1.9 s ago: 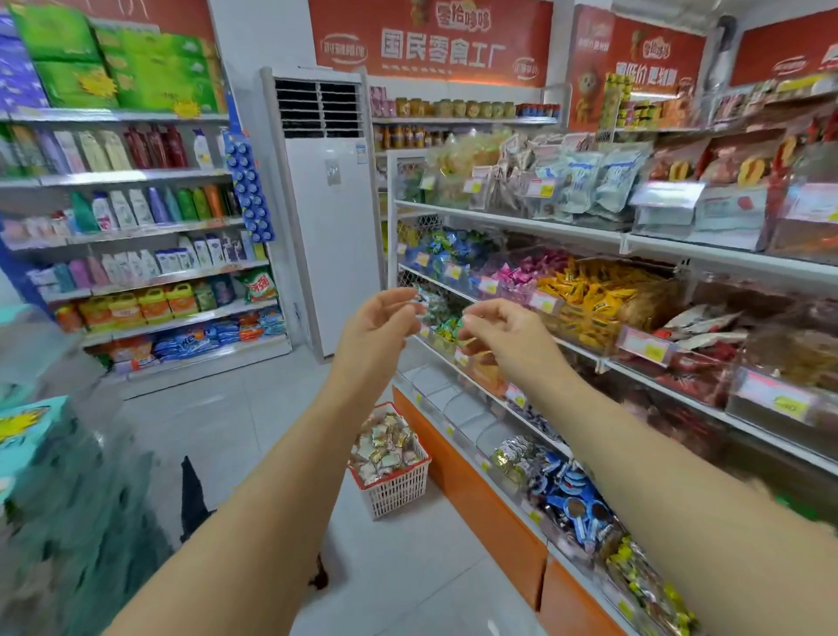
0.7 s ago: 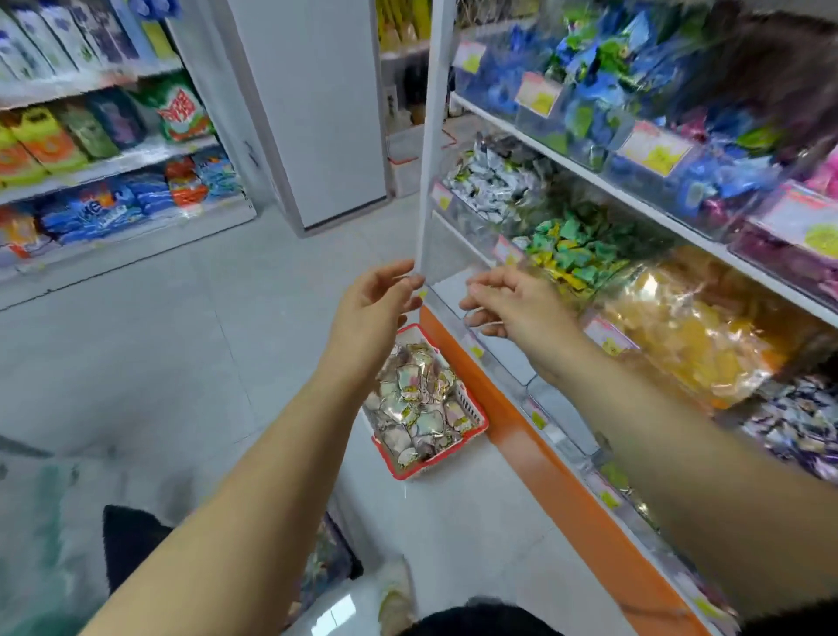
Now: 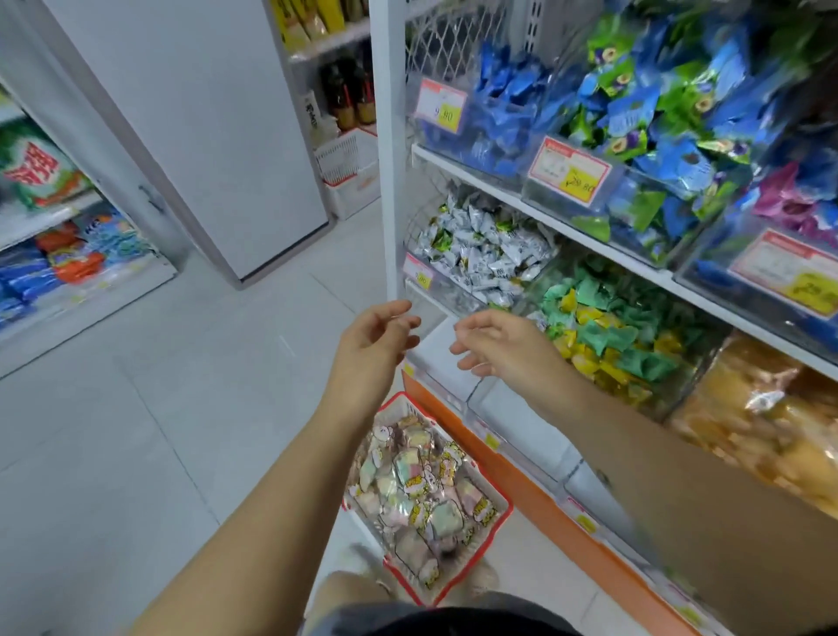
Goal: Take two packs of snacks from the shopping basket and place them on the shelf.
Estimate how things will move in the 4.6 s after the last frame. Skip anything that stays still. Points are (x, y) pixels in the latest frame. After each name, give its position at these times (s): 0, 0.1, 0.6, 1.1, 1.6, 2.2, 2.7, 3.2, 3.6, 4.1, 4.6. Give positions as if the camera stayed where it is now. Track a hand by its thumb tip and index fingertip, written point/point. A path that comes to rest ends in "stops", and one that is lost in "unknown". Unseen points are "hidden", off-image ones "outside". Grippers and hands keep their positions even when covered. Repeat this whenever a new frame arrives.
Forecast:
green marshmallow pack with tiger top: hidden hidden hidden hidden (370, 463) (371, 469) (379, 459) (379, 446) (398, 428) (419, 487) (429, 509)
pink and green marshmallow pack with tiger top: hidden hidden hidden (391, 434) (408, 464) (415, 470) (419, 487) (397, 498) (403, 513) (407, 542) (432, 536)
left hand: (399, 320)/(411, 308) (391, 303)/(403, 293) (352, 298)/(366, 293) (379, 411)/(389, 409) (380, 457)/(392, 448) (383, 452)/(388, 450) (384, 441)/(381, 443) (371, 426)/(385, 417) (387, 398)/(398, 397) (447, 473)/(464, 468) (439, 512)/(457, 502)
right hand: (457, 333)/(453, 332) (448, 316)/(445, 316) (406, 337)/(406, 338) (416, 445)/(418, 446) (410, 461)/(424, 457) (409, 472)/(422, 459) (432, 485)/(436, 474) (408, 486)/(403, 488) (421, 494)/(412, 501) (415, 511)/(411, 514) (456, 516)/(450, 518)

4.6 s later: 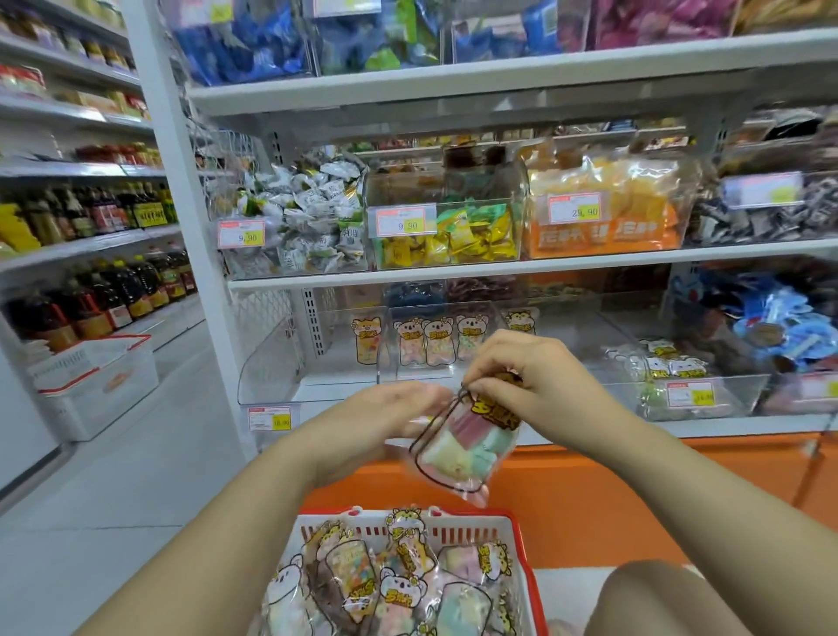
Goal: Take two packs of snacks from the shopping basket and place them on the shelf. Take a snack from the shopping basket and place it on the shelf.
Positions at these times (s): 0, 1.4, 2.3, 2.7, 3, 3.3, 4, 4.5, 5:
green marshmallow pack with tiger top: (432, 433) (566, 334) (550, 334) (559, 332) (558, 335) (557, 336) (553, 337) (554, 333) (556, 330)
pink and green marshmallow pack with tiger top: (467, 439) (570, 347) (553, 335) (561, 335) (560, 338) (559, 340) (554, 339) (555, 335) (557, 332)
left hand: (448, 389)/(458, 396) (528, 341)/(527, 328) (541, 366)/(540, 359) (542, 373)/(555, 353) (535, 329)/(546, 317) (551, 317)/(552, 304) (533, 316)/(545, 315) unknown
right hand: (471, 385)/(466, 391) (575, 350)/(588, 338) (563, 347)/(584, 323) (566, 356)/(565, 348) (555, 355)/(563, 341) (557, 357)/(564, 342) (561, 358)/(555, 332) unknown

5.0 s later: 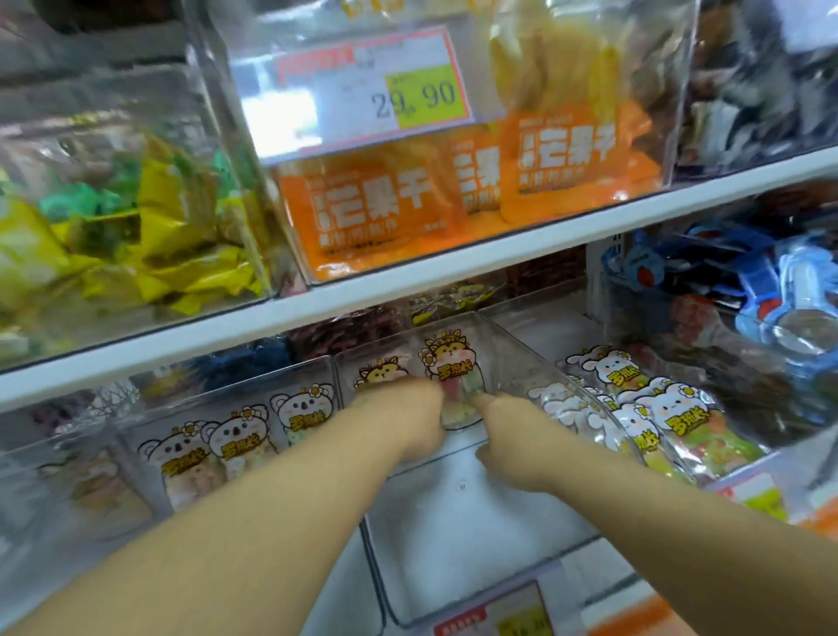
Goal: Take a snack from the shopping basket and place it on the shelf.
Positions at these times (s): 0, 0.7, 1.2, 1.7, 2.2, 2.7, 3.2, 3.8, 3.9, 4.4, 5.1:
pastel marshmallow pack with tiger top: hidden hidden hidden outside hidden hidden hidden hidden hidden (458, 416) (397, 411)
green and yellow marshmallow pack with tiger top: hidden hidden outside outside outside hidden hidden outside outside (463, 422) (413, 419)
left hand: (429, 424)/(430, 422) outside unknown
right hand: (489, 446)/(473, 415) outside outside outside outside unknown

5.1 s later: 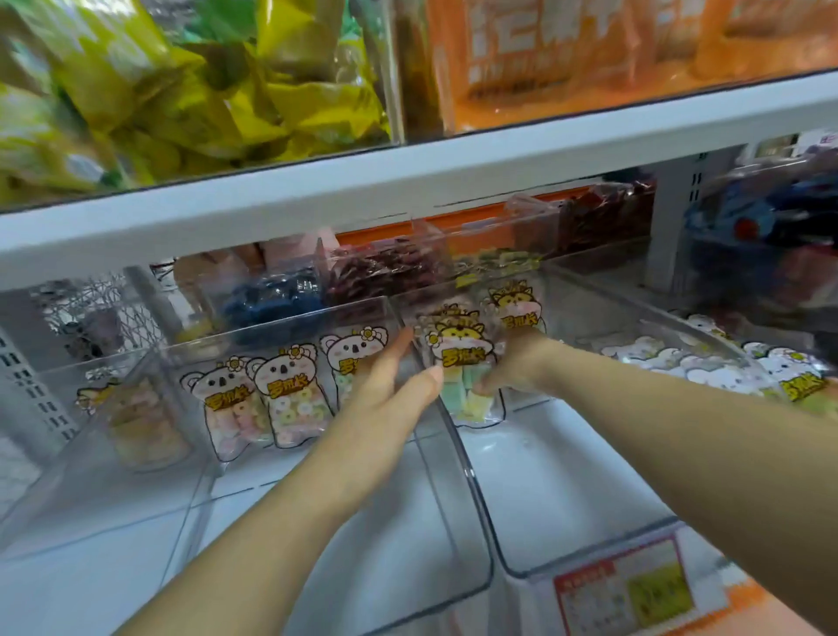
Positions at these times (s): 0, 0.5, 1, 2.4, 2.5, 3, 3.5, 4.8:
right hand: (470, 387)/(492, 355) (463, 411)/(489, 393) (449, 404)/(484, 396) outside outside outside outside unknown

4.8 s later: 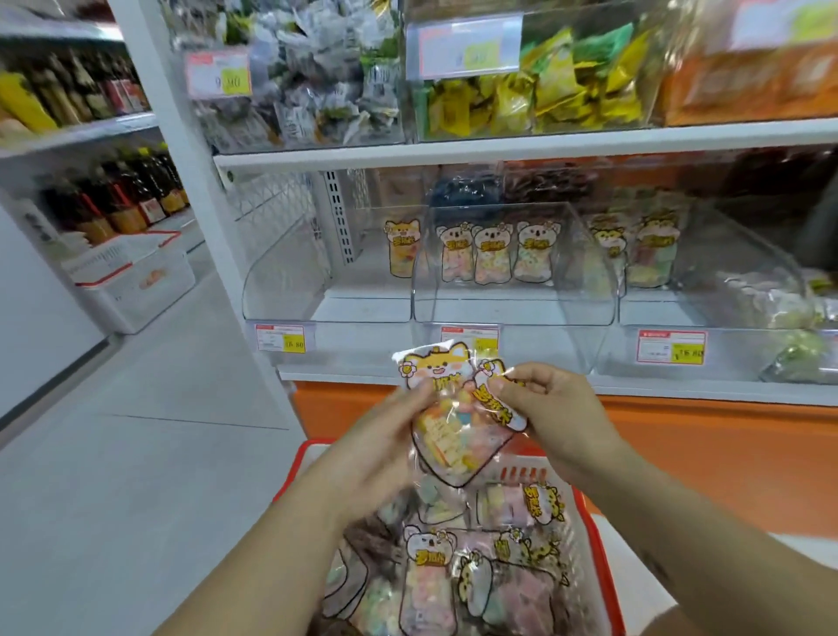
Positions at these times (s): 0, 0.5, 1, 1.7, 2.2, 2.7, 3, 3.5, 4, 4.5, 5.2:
colorful candy pack with fox top: (441, 407) (456, 476) (452, 438) (359, 307) (355, 252) (355, 252) (357, 253) (359, 251) (338, 253) stops
colorful candy pack with fox top: (488, 420) (470, 440) (462, 421) (342, 294) (342, 248) (337, 255) stops
left hand: (439, 392)/(462, 395) (484, 462)/(471, 433) (457, 406)/(461, 397) (324, 291)/(346, 291) (298, 273)/(312, 258) (293, 292)/(311, 294) (293, 291)/(310, 293) (293, 291)/(309, 292) (293, 297)/(309, 294) (338, 437)/(348, 424) (335, 596)/(338, 609)
right hand: (480, 381)/(492, 385) (460, 392)/(464, 392) (440, 400)/(459, 356) (357, 320)/(360, 293) (343, 257)/(358, 251) (340, 257)/(355, 258) (347, 262)/(375, 252) (353, 264)/(372, 263) (331, 277)/(344, 268) (366, 428)/(351, 400) (438, 605)/(384, 565)

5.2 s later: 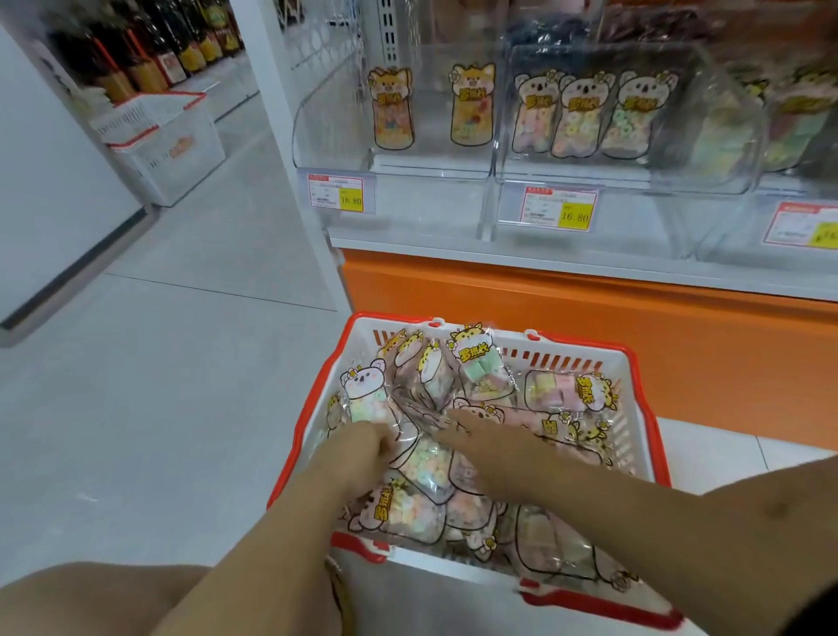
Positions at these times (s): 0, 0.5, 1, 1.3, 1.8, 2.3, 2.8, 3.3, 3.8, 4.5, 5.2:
green ring candy pack with koala top: (427, 469) (441, 466) (463, 461) (484, 408) (524, 319) (519, 305) (576, 167) (593, 91) (541, 122) (568, 135) (639, 115)
pink ring candy pack with koala top: (474, 439) (501, 435) (503, 425) (517, 366) (553, 288) (552, 278) (576, 153) (588, 84) (533, 115) stops
left hand: (385, 450)/(389, 460) (435, 465)/(432, 472) (468, 453)/(471, 451) (473, 380)/(484, 363) (479, 318)/(510, 264) (523, 325)/(495, 294) (581, 210)/(548, 157) (592, 119)/(558, 97) (522, 128)/(509, 120) (542, 176)/(535, 167) (575, 181)/(611, 150)
right hand: (483, 468)/(432, 429) (494, 469)/(507, 400) (502, 430)/(546, 413) (521, 355)/(517, 332) (502, 332)/(523, 267) (526, 301)/(533, 264) (572, 201)/(628, 105) (579, 121)/(597, 77) (536, 134)/(557, 109) (584, 153)/(588, 146) (616, 159)/(611, 150)

